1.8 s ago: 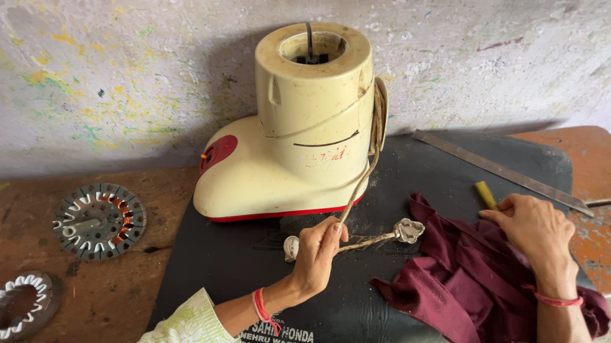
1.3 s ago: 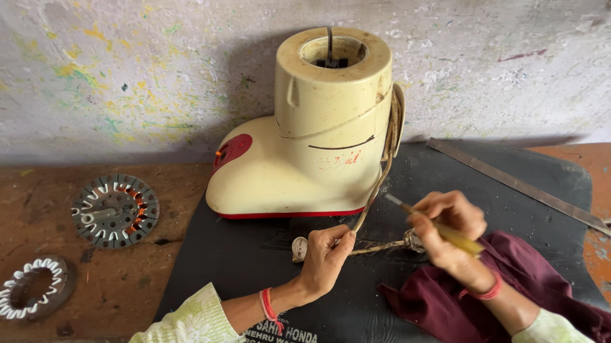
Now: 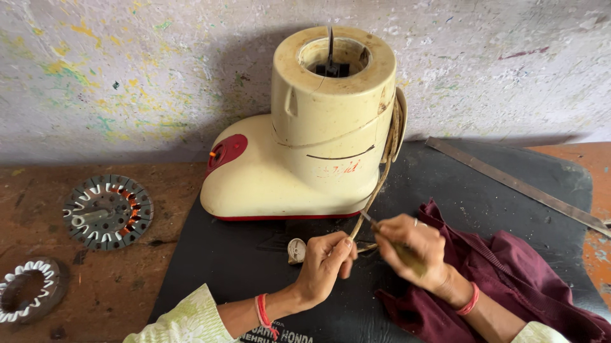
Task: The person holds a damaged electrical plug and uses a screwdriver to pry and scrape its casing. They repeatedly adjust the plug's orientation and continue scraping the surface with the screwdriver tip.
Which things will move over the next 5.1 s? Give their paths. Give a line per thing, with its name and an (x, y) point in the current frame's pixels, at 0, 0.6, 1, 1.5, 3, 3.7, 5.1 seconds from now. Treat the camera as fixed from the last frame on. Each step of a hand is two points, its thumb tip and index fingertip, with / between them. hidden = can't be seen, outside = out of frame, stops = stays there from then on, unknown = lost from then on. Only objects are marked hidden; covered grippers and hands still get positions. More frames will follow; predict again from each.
beige power cord with damaged plug: (361, 221) (415, 229) (418, 226) (420, 232) (382, 229) stops
yellow-handled screwdriver: (396, 246) (430, 207) (440, 201) (438, 201) hidden (469, 186) (469, 186)
maroon cloth: (492, 281) (492, 281) (492, 281) (492, 281) (477, 273) (482, 263) (482, 263)
left hand: (350, 235)/(355, 258) (354, 217)/(372, 215) (358, 219)/(362, 198) (349, 218)/(359, 196) (374, 249)/(372, 267) (372, 248)/(369, 267) (370, 245)/(369, 265)
right hand: (381, 234)/(385, 234) (418, 200)/(414, 191) (429, 189)/(427, 186) (445, 197)/(451, 178) (391, 166)/(394, 162) (383, 186)/(391, 191) (396, 169)/(399, 174)

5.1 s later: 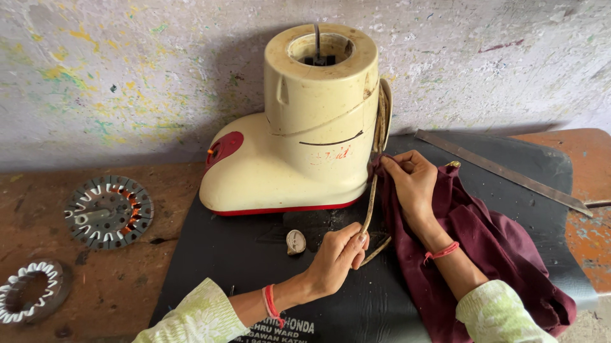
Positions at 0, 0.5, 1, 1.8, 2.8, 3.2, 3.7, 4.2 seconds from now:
beige power cord with damaged plug: (369, 214) (367, 216) (367, 210) (375, 218) (385, 214) (384, 219) (385, 223) (384, 238)
maroon cloth: (468, 243) (451, 255) (451, 255) (469, 243) (446, 229) (446, 235) (458, 223) (463, 231)
left hand: (363, 231)/(363, 251) (362, 232)/(364, 250) (360, 232)/(364, 250) (369, 237)/(375, 258) (381, 250)/(379, 266) stops
right hand: (385, 160)/(388, 165) (404, 170)/(405, 154) (417, 239)/(419, 233) (478, 176)/(483, 172) (412, 149)/(424, 149) (410, 179)/(409, 160) (378, 170)/(388, 172) (376, 208)/(401, 203)

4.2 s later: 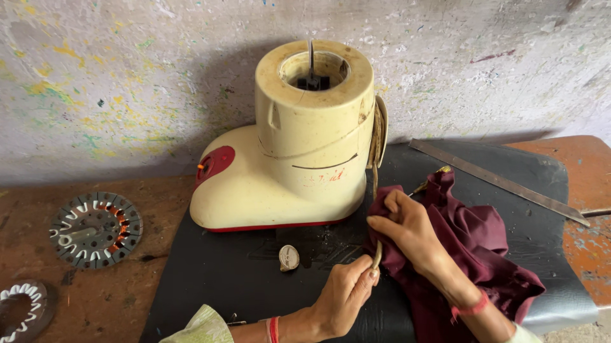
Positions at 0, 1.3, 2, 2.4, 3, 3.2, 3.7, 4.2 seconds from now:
beige power cord with damaged plug: (378, 253) (363, 244) (365, 233) (361, 228) (348, 222) (390, 238) (385, 264) (372, 269)
maroon cloth: (458, 248) (459, 265) (464, 260) (453, 259) (471, 269) stops
left hand: (375, 267)/(370, 286) (361, 253)/(361, 273) (358, 255)/(360, 275) (352, 254)/(359, 275) (341, 252)/(347, 261) (327, 274)/(340, 257) (374, 282)/(378, 250) (365, 277)/(367, 250)
right hand: (370, 221)/(395, 217) (362, 208)/(384, 210) (471, 150)/(486, 141) (444, 202)/(442, 189) (370, 267)/(369, 257) (398, 259)/(393, 254) (432, 206)/(418, 208) (403, 211)/(392, 218)

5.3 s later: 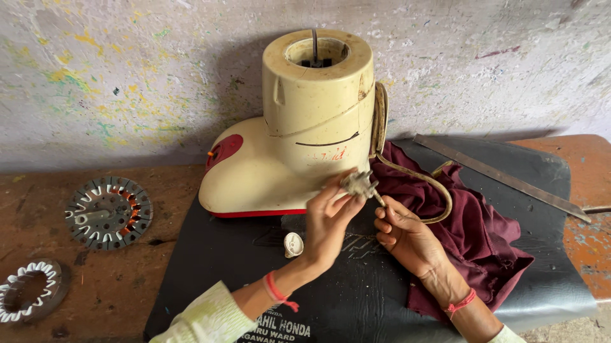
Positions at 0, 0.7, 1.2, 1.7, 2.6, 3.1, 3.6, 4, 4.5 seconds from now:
beige power cord with damaged plug: (359, 184) (359, 174) (361, 177) (372, 179) (363, 180) (354, 190) (367, 185) (368, 183) (364, 186)
yellow-handled screwdriver: (442, 167) (442, 167) (448, 168) (452, 169) (457, 150) (472, 156) (429, 205) (419, 227) (405, 220)
left hand: (364, 198)/(360, 174) (342, 172)/(369, 165) (345, 171)/(378, 173) (359, 181)/(377, 180) (365, 190)/(367, 183) (381, 205)/(358, 177) (354, 174)/(381, 176) (353, 174)/(383, 168) (352, 173)/(379, 184)
right hand: (392, 208)/(378, 199) (452, 246)/(433, 232) (430, 179)/(420, 169) (445, 169)/(451, 161) (455, 157)/(457, 153) (464, 152)/(475, 146) (417, 191)/(432, 189) (411, 213)/(420, 216) (388, 209)/(397, 209)

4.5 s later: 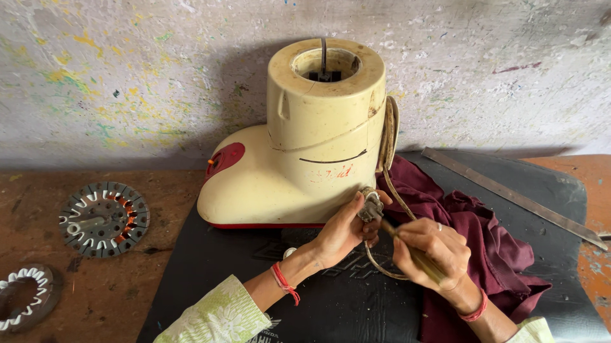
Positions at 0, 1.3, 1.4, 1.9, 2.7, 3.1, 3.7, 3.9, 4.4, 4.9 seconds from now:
yellow-handled screwdriver: (414, 250) (413, 250) (413, 244) (413, 231) (423, 250) (413, 254) (409, 257) (422, 246) (416, 252) (409, 252)
right hand: (396, 234)/(406, 236) (395, 229)/(407, 237) (398, 224)/(409, 234) (397, 216)/(406, 228) (401, 223)/(409, 224) (389, 228)/(396, 233) (389, 226)/(395, 234) (394, 219)/(400, 227) (385, 226)/(394, 231) (380, 227)/(389, 230)

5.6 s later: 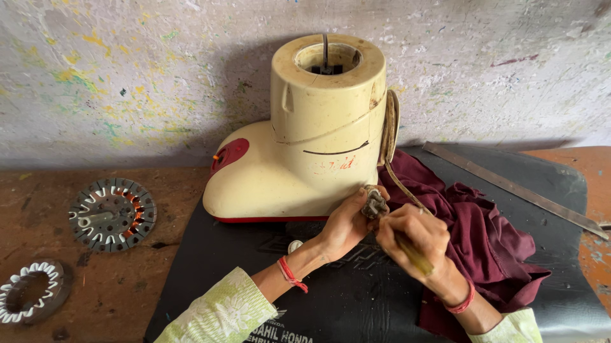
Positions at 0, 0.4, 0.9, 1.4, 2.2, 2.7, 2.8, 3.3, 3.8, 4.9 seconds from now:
yellow-handled screwdriver: (406, 246) (405, 248) (421, 238) (418, 234) (428, 221) (427, 221) (427, 218) (431, 218) (416, 249) (416, 243)
right hand: (382, 216)/(391, 220) (383, 220)/(392, 223) (399, 212)/(408, 218) (394, 207)/(403, 214) (403, 201)/(405, 210) (398, 202)/(400, 208) (399, 202)/(403, 208) (403, 203)/(407, 210) (391, 221)/(401, 226) (390, 221)/(399, 231)

